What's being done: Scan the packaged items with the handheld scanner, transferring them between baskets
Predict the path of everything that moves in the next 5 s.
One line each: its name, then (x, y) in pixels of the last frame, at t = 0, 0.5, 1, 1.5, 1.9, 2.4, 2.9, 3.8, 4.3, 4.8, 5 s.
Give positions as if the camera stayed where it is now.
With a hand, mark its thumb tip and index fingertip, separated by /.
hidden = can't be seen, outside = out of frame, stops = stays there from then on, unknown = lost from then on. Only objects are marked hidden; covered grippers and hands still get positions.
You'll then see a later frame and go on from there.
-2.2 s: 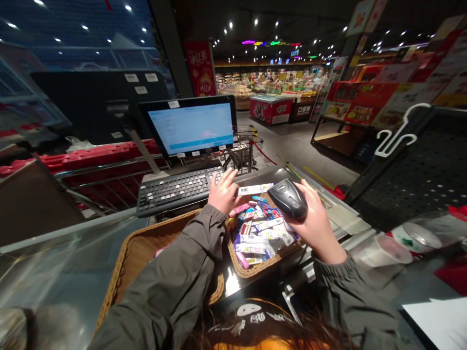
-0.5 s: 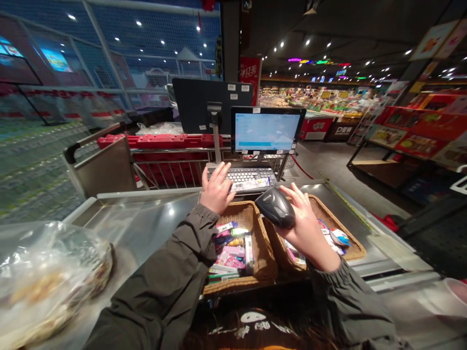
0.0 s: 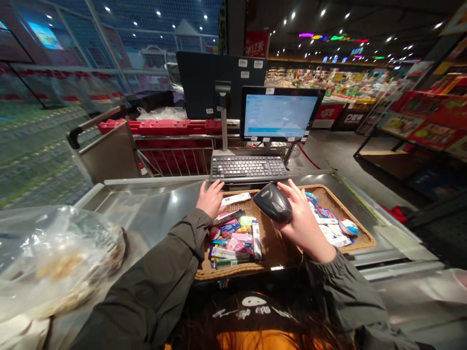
black handheld barcode scanner: (273, 202) (269, 209) (312, 208) (385, 211) (390, 203) (375, 196) (382, 201) (332, 182) (308, 192) (296, 197) (292, 198)
long white pen packet: (235, 199) (229, 219) (236, 215) (243, 211) (243, 211) (243, 211) (243, 211) hidden hidden hidden hidden
white packet with dark blue band: hidden hidden hidden hidden hidden hidden hidden (282, 160) (271, 161) (259, 161) (255, 162)
left hand: (223, 205)/(224, 202) (225, 232)/(224, 222) (260, 215)/(261, 202) (326, 221)/(318, 213) (324, 220)/(320, 215) (329, 224)/(320, 218) (325, 216)/(325, 211) (268, 166)/(265, 165) (257, 167)/(255, 165) (246, 169)/(244, 167) (241, 169)/(239, 167)
right hand: (278, 218)/(272, 201) (273, 224)/(267, 204) (311, 223)/(313, 196) (376, 223)/(385, 201) (382, 215)/(394, 193) (369, 207)/(378, 185) (374, 210)/(385, 191) (325, 198)/(327, 177) (307, 207)/(306, 183) (298, 212)/(293, 194) (294, 213)/(289, 194)

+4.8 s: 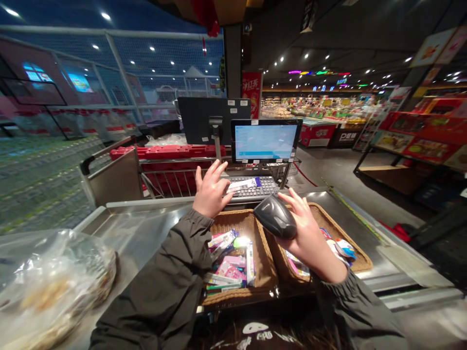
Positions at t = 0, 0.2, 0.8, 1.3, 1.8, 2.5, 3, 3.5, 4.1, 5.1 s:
black handheld barcode scanner: (275, 217) (272, 218) (259, 220) (260, 221) (260, 224) (319, 223) (373, 223) (368, 215) (324, 192) (280, 207)
white packet with dark blue band: (243, 184) (240, 185) (228, 189) (231, 209) (234, 226) hidden hidden hidden hidden hidden
small item with round yellow top: hidden hidden hidden hidden hidden hidden (318, 238) (307, 213) (290, 174) (253, 173)
left hand: (232, 191)/(230, 189) (227, 191)/(226, 190) (217, 196)/(216, 195) (223, 212)/(221, 210) (229, 229)/(227, 227) (261, 232)/(262, 221) (304, 234)/(302, 234) unknown
right hand: (278, 231)/(272, 214) (274, 233)/(268, 214) (265, 235)/(255, 213) (266, 237)/(258, 216) (264, 240)/(259, 220) (317, 238)/(318, 218) (363, 234)/(375, 213) (360, 224)/(368, 206) (319, 205)/(325, 181) (283, 221)/(277, 202)

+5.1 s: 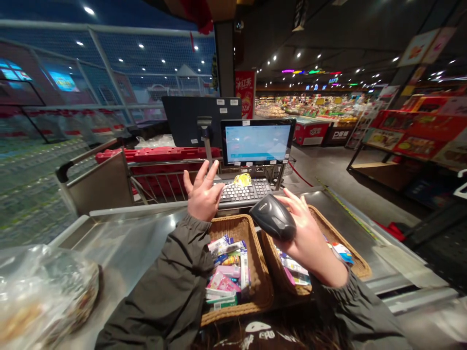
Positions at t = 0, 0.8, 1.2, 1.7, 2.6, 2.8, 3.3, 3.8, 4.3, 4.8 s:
black handheld barcode scanner: (273, 218) (268, 226) (250, 235) (279, 231) (334, 216) (332, 212) (333, 206) (300, 216) (280, 225) (277, 234)
small item with round yellow top: (243, 180) (223, 218) (215, 236) (211, 238) (205, 242) stops
pencil pack with pink label: hidden hidden hidden hidden (293, 232) (289, 220) (276, 201) (254, 193) (240, 196) (237, 196)
left hand: (225, 187)/(225, 190) (208, 222)/(207, 229) (203, 237)/(205, 243) (222, 242)/(223, 237) (291, 243)/(284, 233) (286, 225)/(282, 219) (268, 206)/(262, 199) (246, 202)/(239, 193) (232, 206)/(224, 196) (229, 207)/(222, 197)
right hand: (276, 233)/(269, 212) (274, 243)/(265, 222) (259, 251)/(249, 232) (284, 247)/(277, 225) (331, 226)/(334, 207) (329, 222)/(333, 202) (325, 219)/(336, 191) (296, 230)/(295, 205) (280, 240)/(275, 214) (279, 250)/(270, 227)

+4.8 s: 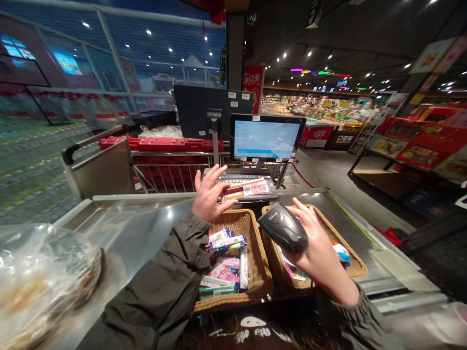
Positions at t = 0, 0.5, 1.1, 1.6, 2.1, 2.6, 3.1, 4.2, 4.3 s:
black handheld barcode scanner: (283, 227) (273, 233) (285, 230) (368, 225) (385, 232) (379, 224) (347, 216) (276, 209) (275, 211)
pencil pack with pink label: (245, 190) (229, 218) (237, 252) hidden hidden hidden hidden (235, 254) (235, 254)
red and blue packet: hidden hidden hidden (314, 235) (314, 235) (314, 233) (288, 197) (239, 182) (239, 183)
left hand: (237, 199)/(230, 189) (223, 223)/(219, 216) (228, 261)/(226, 249) (268, 243)/(268, 228) (315, 241)/(316, 234) (318, 231)/(317, 232) (284, 193)/(291, 188) (226, 184)/(232, 177) (226, 185)/(232, 178)
right hand: (284, 242)/(277, 220) (276, 248)/(270, 224) (285, 245)/(283, 225) (352, 234)/(370, 217) (373, 240)/(390, 221) (369, 231)/(380, 216) (341, 226)/(348, 202) (279, 224)/(273, 205) (278, 225)/(271, 206)

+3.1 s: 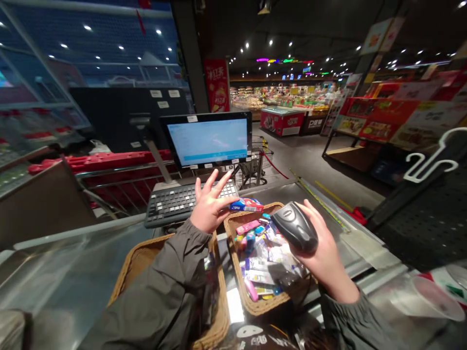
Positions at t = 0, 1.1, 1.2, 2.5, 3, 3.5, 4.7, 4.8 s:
black handheld barcode scanner: (294, 227) (203, 244) (200, 247) (195, 257) (201, 268) (267, 245) (316, 221) (316, 221)
red and blue packet: (247, 205) (183, 200) (184, 202) (194, 246) (201, 257) hidden hidden hidden
left hand: (231, 207)/(238, 200) (151, 214)/(158, 202) (150, 215)/(158, 204) (175, 255)/(179, 249) (193, 263)/(194, 260) (225, 251)/(227, 237) (281, 223)/(281, 224) (277, 221)/(277, 222)
right hand: (290, 240)/(293, 210) (208, 262)/(198, 238) (205, 265)/(194, 242) (202, 277)/(193, 254) (207, 288)/(199, 263) (267, 263)/(264, 239) (313, 233)/(316, 215) (312, 233)/(316, 214)

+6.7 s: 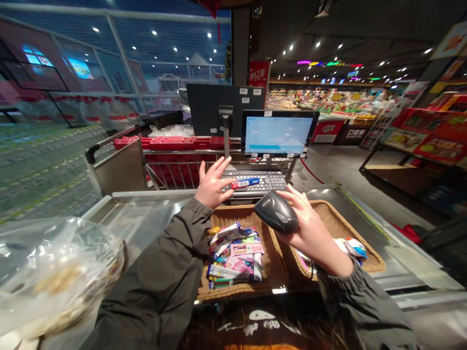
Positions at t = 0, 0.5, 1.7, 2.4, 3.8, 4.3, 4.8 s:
black handheld barcode scanner: (277, 212) (257, 225) (394, 228) (383, 222) (334, 224) (324, 221) (325, 218)
red and blue packet: (244, 183) (226, 222) hidden hidden hidden hidden hidden
slim white and purple packet: hidden hidden hidden (319, 228) (283, 213) (281, 213) (288, 216)
left hand: (233, 188)/(235, 184) (221, 227)/(220, 225) (310, 227)/(315, 214) (312, 222)/(316, 224) (269, 205)/(266, 207) (271, 213)/(269, 209) (285, 216)/(276, 213)
right hand: (280, 227)/(273, 209) (264, 240)/(254, 225) (382, 236)/(394, 216) (375, 231)/(381, 212) (335, 237)/(331, 216) (325, 234)/(321, 215) (327, 231)/(323, 212)

